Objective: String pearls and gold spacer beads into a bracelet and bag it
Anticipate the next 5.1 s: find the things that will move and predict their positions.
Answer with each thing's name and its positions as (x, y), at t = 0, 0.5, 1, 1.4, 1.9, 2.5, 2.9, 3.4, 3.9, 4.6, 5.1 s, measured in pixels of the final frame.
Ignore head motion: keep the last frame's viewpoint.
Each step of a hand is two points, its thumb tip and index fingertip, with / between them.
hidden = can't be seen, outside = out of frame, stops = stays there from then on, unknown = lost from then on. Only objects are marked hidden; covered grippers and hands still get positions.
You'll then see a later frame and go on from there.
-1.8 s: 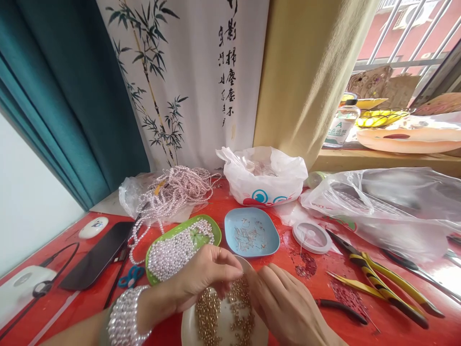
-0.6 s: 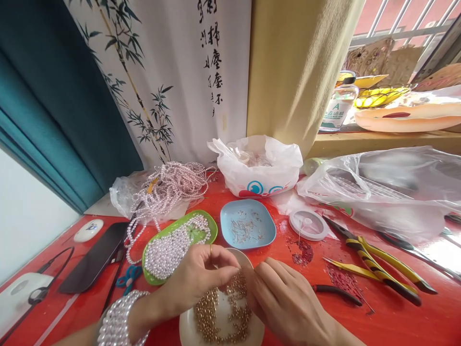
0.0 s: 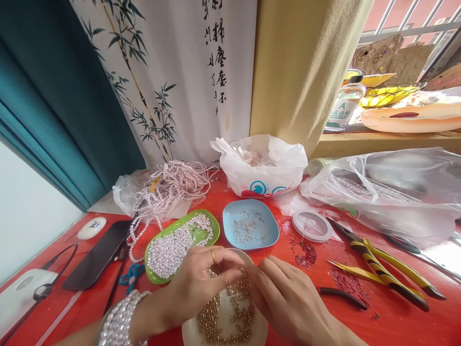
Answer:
black-handled pliers: (331, 292) (331, 292) (331, 292) (331, 292) (331, 292) (331, 292) (331, 292) (331, 292) (331, 292) (326, 314) (303, 303)
left hand: (240, 270)/(243, 268) (237, 273)/(240, 271) (235, 278)/(240, 279) (235, 278)/(235, 294) (237, 283)/(242, 293) (237, 286)/(238, 297) (237, 284)/(238, 297) (235, 289)/(242, 293) (239, 281)/(237, 290) (236, 287)/(247, 294) (240, 289)/(247, 294)
right hand: (255, 278)/(253, 289) (254, 279)/(254, 292) (249, 278)/(239, 266) (249, 276)/(239, 271) (252, 278)/(246, 286) (257, 281)/(251, 291) (255, 280)/(250, 290) (252, 282)/(249, 291) (318, 280)/(311, 265) (333, 312)/(295, 308) (279, 299)/(287, 303)

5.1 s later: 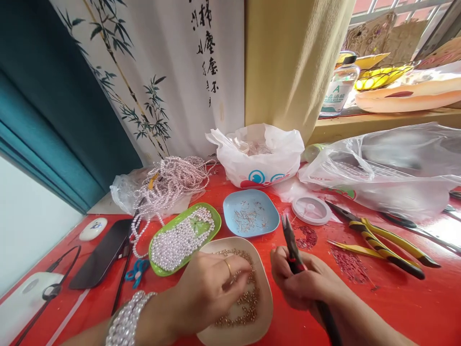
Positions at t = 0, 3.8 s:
left hand: (244, 272)/(252, 276) (237, 262)/(244, 271)

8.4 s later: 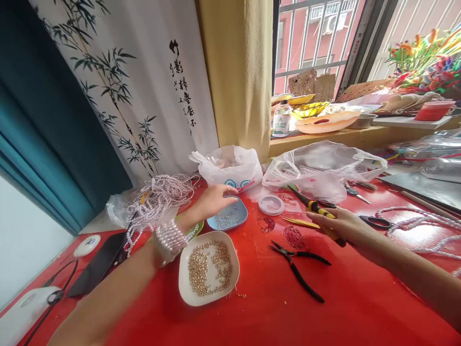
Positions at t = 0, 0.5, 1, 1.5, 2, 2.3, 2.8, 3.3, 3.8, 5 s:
yellow and black pliers: (318, 212) (283, 233) (273, 221) (269, 218) (270, 217) (269, 216) (268, 216) (270, 218) (270, 218) hidden
left hand: (237, 199)/(240, 193) (249, 201)/(251, 202) (252, 207)/(255, 208) (253, 208)/(254, 209) (252, 206)/(250, 211) (248, 202)/(249, 207) (250, 204)/(251, 209) (252, 207)/(252, 211) (255, 208)/(253, 214) (235, 198)/(241, 200)
right hand: (307, 212)/(322, 230) (276, 221)/(278, 232) (266, 212)/(266, 221) (261, 213)/(265, 223) (258, 211)/(264, 222) (257, 211)/(262, 221) (255, 210)/(258, 222) (257, 214)/(263, 224) (256, 215)/(260, 225) unknown

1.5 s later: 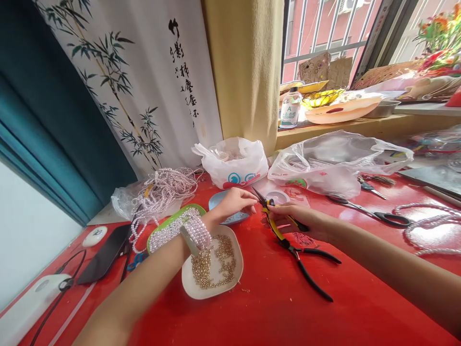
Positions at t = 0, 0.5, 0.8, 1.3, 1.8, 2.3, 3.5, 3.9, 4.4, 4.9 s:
yellow and black pliers: (275, 213) (276, 212) (275, 211) (274, 212) (276, 213) (276, 213) hidden (327, 213) (329, 217) (329, 217)
thin beading wire: hidden hidden hidden hidden hidden hidden (244, 195) (221, 167) (222, 166) (221, 190)
left hand: (258, 202)/(259, 204) (257, 201)/(255, 206) (253, 197)/(254, 202) (255, 199)/(256, 204) (257, 202)/(257, 206) (260, 203)/(259, 209) (239, 192)/(246, 194) (218, 173)/(222, 170) (218, 172)/(220, 166) (218, 194)/(220, 189)

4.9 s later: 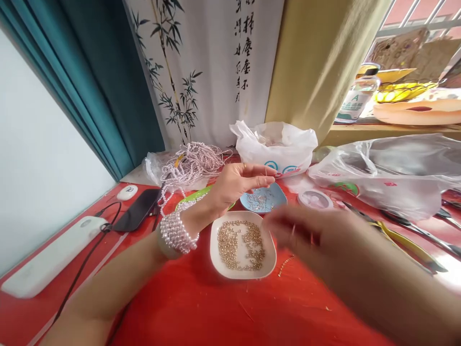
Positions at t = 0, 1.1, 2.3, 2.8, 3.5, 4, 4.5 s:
thin beading wire: (278, 177) (258, 212) (280, 194) (292, 180) (260, 203) (255, 208) (256, 209)
left hand: (275, 181)/(275, 175) (245, 226)/(251, 234) (254, 228)/(255, 230) (217, 198)/(221, 200) (221, 206)/(223, 208) (248, 204)/(246, 201) (249, 205)/(246, 200)

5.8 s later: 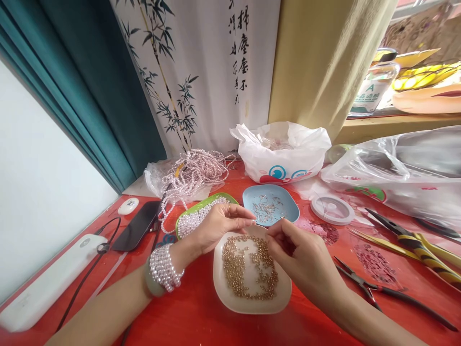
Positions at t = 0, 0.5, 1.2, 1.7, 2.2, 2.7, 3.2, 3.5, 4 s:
thin beading wire: (261, 227) (260, 226) (259, 228) (260, 232) (261, 232) (260, 232) (261, 229) (259, 230) (269, 214)
left hand: (256, 223)/(253, 218) (255, 223)/(254, 219) (259, 229)/(256, 223) (263, 234)/(259, 228) (264, 234)/(259, 229) (264, 233)/(259, 228) (263, 230)/(259, 226) (263, 231)/(261, 228) (246, 232)/(250, 233)
right hand: (272, 237)/(272, 246) (270, 233)/(270, 242) (265, 232)/(265, 243) (261, 234)/(259, 241) (259, 234)/(260, 242) (260, 233)/(260, 241) (264, 230)/(264, 238) (261, 231)/(260, 239) (274, 217)/(268, 214)

